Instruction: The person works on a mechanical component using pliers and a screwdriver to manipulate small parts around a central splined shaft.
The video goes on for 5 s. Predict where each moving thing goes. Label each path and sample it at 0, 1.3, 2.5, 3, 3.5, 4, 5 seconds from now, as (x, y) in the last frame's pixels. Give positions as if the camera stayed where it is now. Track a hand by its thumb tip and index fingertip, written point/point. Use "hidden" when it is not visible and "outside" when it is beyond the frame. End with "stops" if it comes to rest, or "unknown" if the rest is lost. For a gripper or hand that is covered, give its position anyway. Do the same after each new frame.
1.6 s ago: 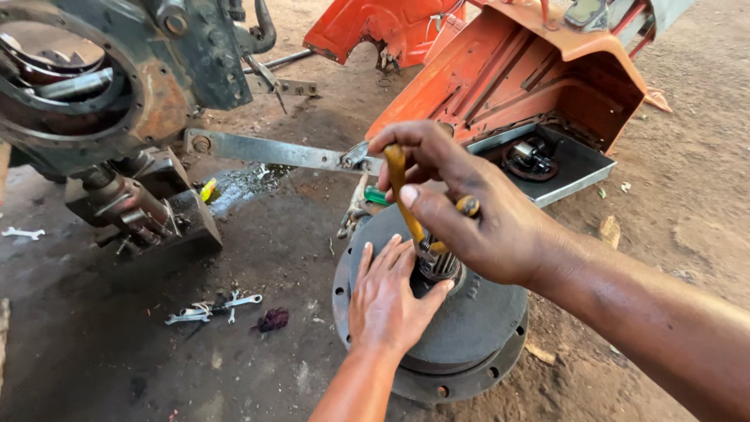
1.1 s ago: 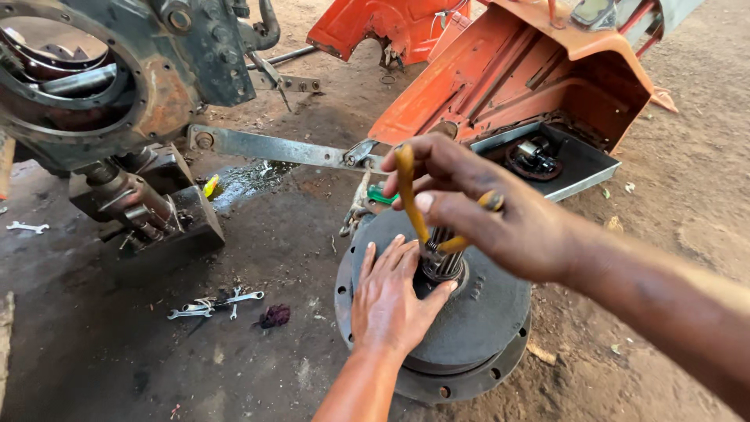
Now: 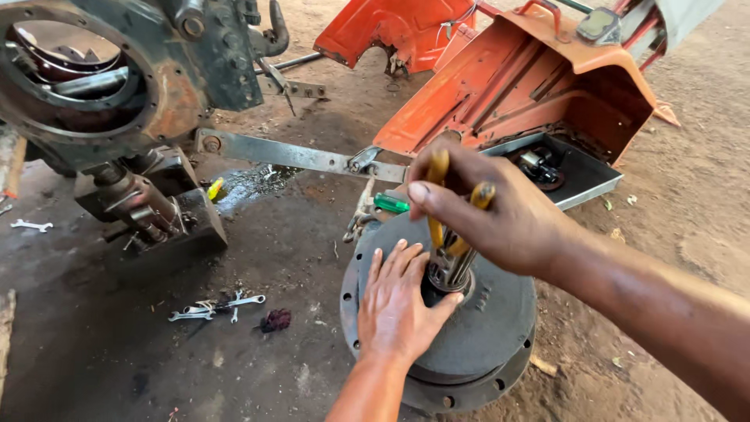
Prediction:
yellow-handled snap ring pliers: (448, 229) (426, 218) (434, 224) (438, 218) (448, 224) (436, 184) (422, 228)
left hand: (457, 297)/(425, 255) (459, 296)/(424, 255) (459, 297)/(423, 255) (462, 296)/(423, 257) (462, 299)/(422, 261) (457, 298)/(419, 261) (448, 239)/(436, 218)
right hand: (417, 195)/(416, 201) (398, 183)/(399, 154) (422, 216)/(411, 173) (414, 223)/(406, 183) (441, 197)/(434, 148) (500, 109)/(437, 115) (447, 88)/(410, 71)

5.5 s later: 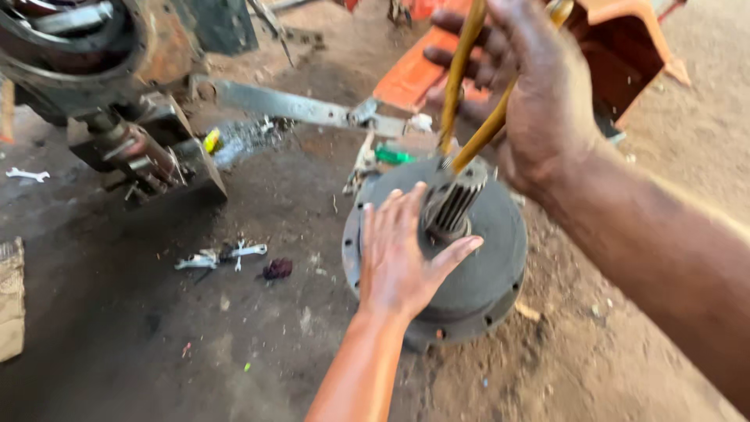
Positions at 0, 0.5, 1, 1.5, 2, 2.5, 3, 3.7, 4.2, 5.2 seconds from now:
yellow-handled snap ring pliers: (466, 123) (462, 160) (448, 162) (440, 161) (441, 161) (440, 159) (447, 170) (450, 168) (445, 161) (443, 157)
left hand: (471, 245)/(412, 189) (464, 243)/(428, 204) (464, 243)/(425, 207) (463, 243)/(427, 207) (465, 241)/(426, 205) (465, 241)/(425, 206) (465, 241)/(425, 205) (469, 244)/(402, 180) (470, 243)/(423, 199) (473, 238)/(424, 201)
right hand: outside/(461, 8) (466, 80)/(446, 44) (440, 94)/(420, 48) (425, 97)/(410, 53) (429, 98)/(420, 50) (423, 109)/(422, 47) (438, 136)/(425, 79) (432, 119)/(426, 113) (427, 103)/(426, 114) (404, 96)/(404, 107)

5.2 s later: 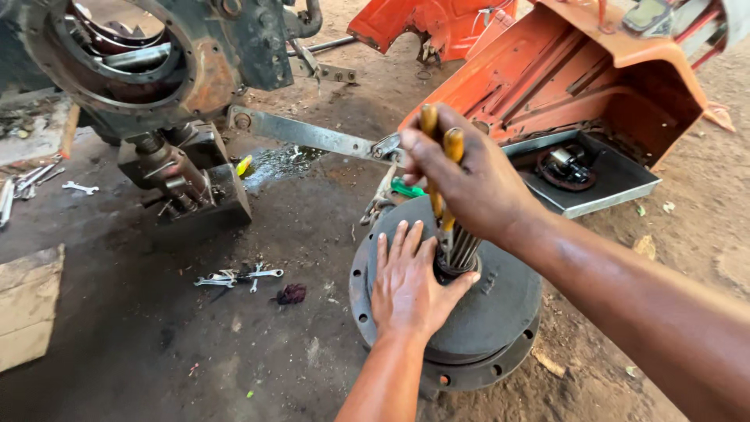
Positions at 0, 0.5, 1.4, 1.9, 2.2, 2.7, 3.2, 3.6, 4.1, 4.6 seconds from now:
left hand: (477, 278)/(431, 237) (476, 283)/(434, 240) (477, 283)/(430, 237) (475, 284)/(429, 239) (474, 281)/(429, 236) (475, 281)/(430, 237) (477, 283)/(431, 237) (463, 263)/(436, 235) (452, 254)/(436, 238) (459, 261)/(439, 241)
right hand: (406, 140)/(408, 149) (423, 140)/(416, 119) (438, 141)/(437, 119) (426, 156)/(432, 116) (424, 152)/(430, 111) (410, 152)/(433, 111) (420, 157)/(446, 120) (430, 168)/(449, 121) (408, 172)/(459, 81) (432, 135)/(432, 106)

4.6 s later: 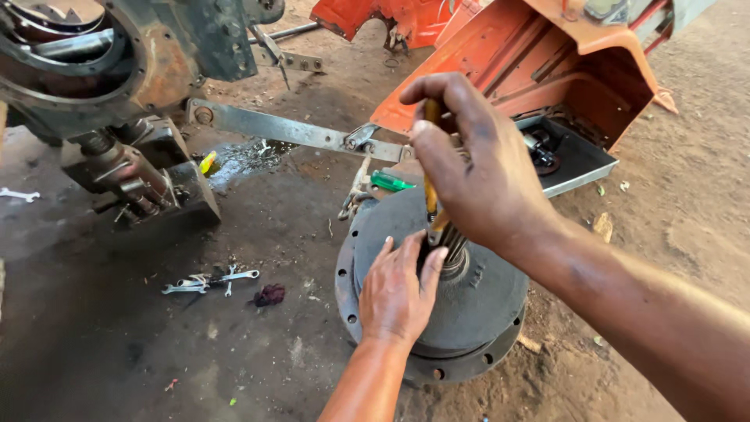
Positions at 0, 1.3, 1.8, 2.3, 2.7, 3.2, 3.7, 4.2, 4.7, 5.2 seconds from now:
yellow-handled snap ring pliers: (435, 197) (413, 200) (416, 178) (363, 194) (445, 158) (480, 135) (468, 160) (460, 154) (455, 152) (451, 148)
left hand: (443, 253)/(420, 233) (459, 266)/(408, 235) (465, 275)/(386, 220) (457, 269)/(401, 219) (459, 264)/(408, 211) (485, 232)/(450, 184) (462, 242)/(432, 193) (454, 251)/(436, 204) stops
right hand: (416, 126)/(412, 94) (381, 149)/(375, 173) (378, 112)/(389, 146) (313, 166)/(332, 160) (439, 96)/(435, 94) (492, 63)/(471, 78) (484, 77)/(472, 70) (464, 67)/(459, 70) (451, 68)/(462, 100) (432, 69)/(455, 82)

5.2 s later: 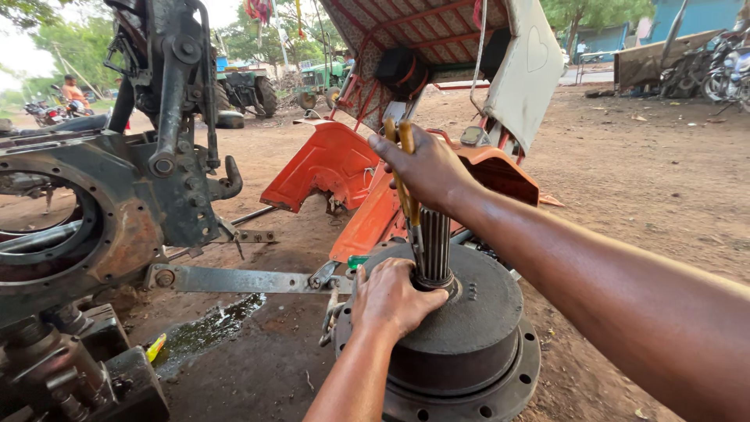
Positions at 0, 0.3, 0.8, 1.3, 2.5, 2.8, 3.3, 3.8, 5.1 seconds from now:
yellow-handled snap ring pliers: (408, 202) (406, 201) (413, 204) (409, 196) (406, 199) (409, 203) (395, 201) (393, 203) (397, 190)
left hand: (449, 295)/(417, 270) (449, 292)/(419, 268) (447, 280)/(421, 262) (424, 260)/(410, 253) (425, 265)/(416, 261) (427, 267)/(415, 262) (426, 264)/(416, 262) (428, 265)/(416, 262) (406, 271)/(408, 265)
right hand: (374, 140)/(393, 158) (367, 140)/(380, 144) (385, 152)/(399, 143) (378, 153)/(392, 143) (373, 119)/(370, 129) (372, 114)/(368, 124) (350, 131)/(353, 144) (340, 133)/(345, 151) (359, 118)/(365, 124)

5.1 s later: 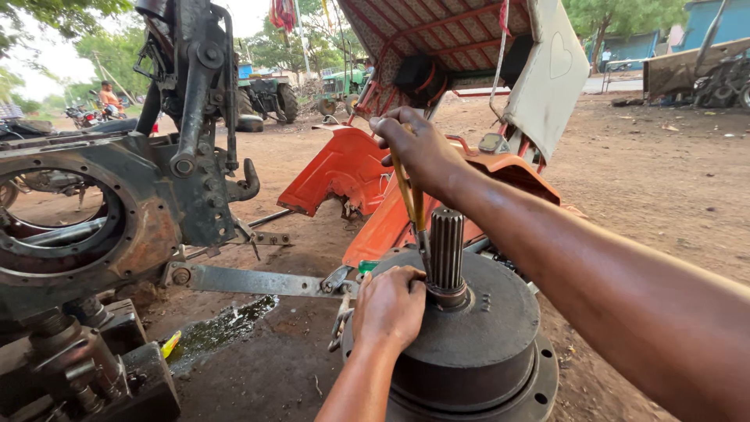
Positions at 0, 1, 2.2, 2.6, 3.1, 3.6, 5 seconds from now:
right hand: (376, 123)/(382, 130) (393, 130)/(387, 132) (402, 136)/(402, 144) (383, 120)/(387, 138) (386, 106)/(382, 112) (389, 122)/(389, 124) (394, 130)/(398, 121)

